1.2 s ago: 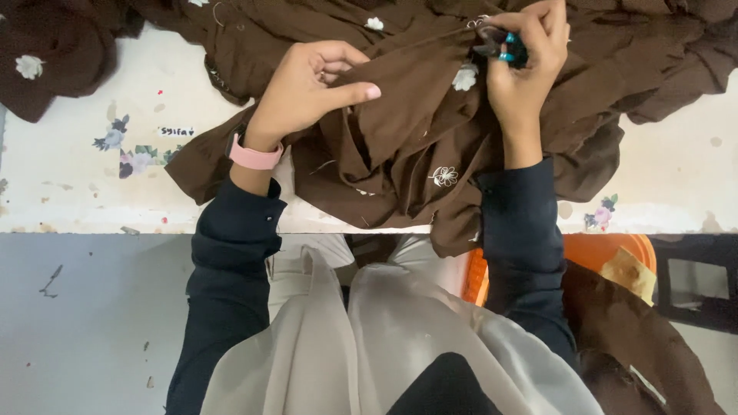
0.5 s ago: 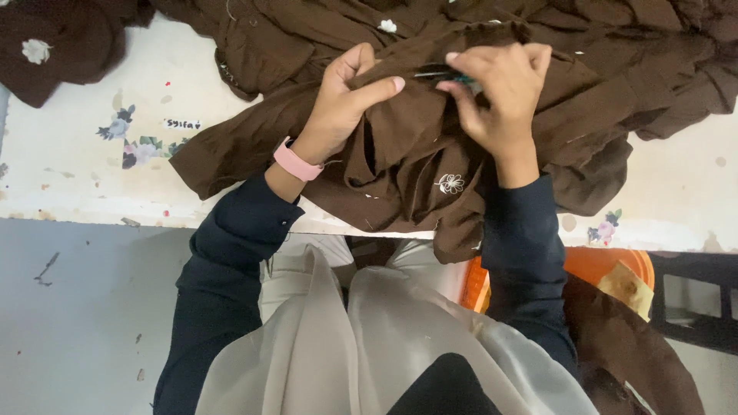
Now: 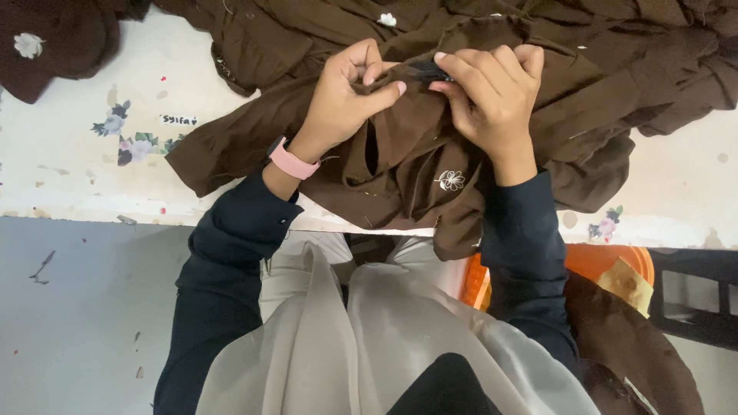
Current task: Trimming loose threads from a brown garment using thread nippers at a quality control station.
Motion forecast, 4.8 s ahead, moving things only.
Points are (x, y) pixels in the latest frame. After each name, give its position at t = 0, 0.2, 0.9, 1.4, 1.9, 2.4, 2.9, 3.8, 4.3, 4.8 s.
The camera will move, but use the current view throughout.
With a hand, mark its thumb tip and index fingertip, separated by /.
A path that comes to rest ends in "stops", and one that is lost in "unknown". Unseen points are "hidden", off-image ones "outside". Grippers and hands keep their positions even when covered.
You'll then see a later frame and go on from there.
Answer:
teal thread nippers: (431, 71) (430, 70) (441, 75) (431, 75) (445, 184) (491, 185) (432, 228) (436, 227) (436, 231) (432, 235)
brown garment with white embroidered flowers: (438, 133) (437, 130) (436, 131) (436, 131) (435, 113) (449, 142) (459, 166) stops
left hand: (402, 83)/(363, 85) (401, 85)/(363, 84) (393, 79)/(355, 77) (395, 85)/(358, 79) (302, 53)/(269, 56) (391, 187)/(391, 114) (393, 211)/(424, 159) (393, 211)/(429, 160) (393, 213)/(437, 166) (393, 214)/(431, 160)
right hand: (431, 76)/(438, 56) (430, 73)/(438, 59) (437, 75)/(448, 57) (436, 75)/(441, 63) (441, 209)/(442, 147) (463, 178)/(487, 153) (406, 215)/(444, 244) (413, 217)/(447, 244) (414, 217)/(450, 249) (414, 226)/(441, 239)

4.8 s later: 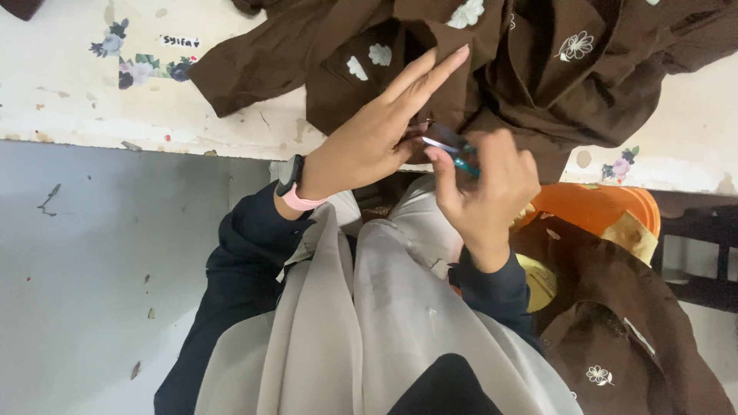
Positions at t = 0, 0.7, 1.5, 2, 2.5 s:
teal thread nippers: (453, 150) (463, 138) (441, 138) (469, 126) (451, 120)
left hand: (411, 133)/(459, 56) (427, 141)/(460, 61) (420, 116)/(459, 75) (415, 102)/(417, 16) (405, 109)/(414, 24)
right hand: (435, 139)/(462, 157) (451, 129)/(465, 131) (437, 139)/(458, 134) (451, 127)/(474, 117) (431, 120)/(448, 118)

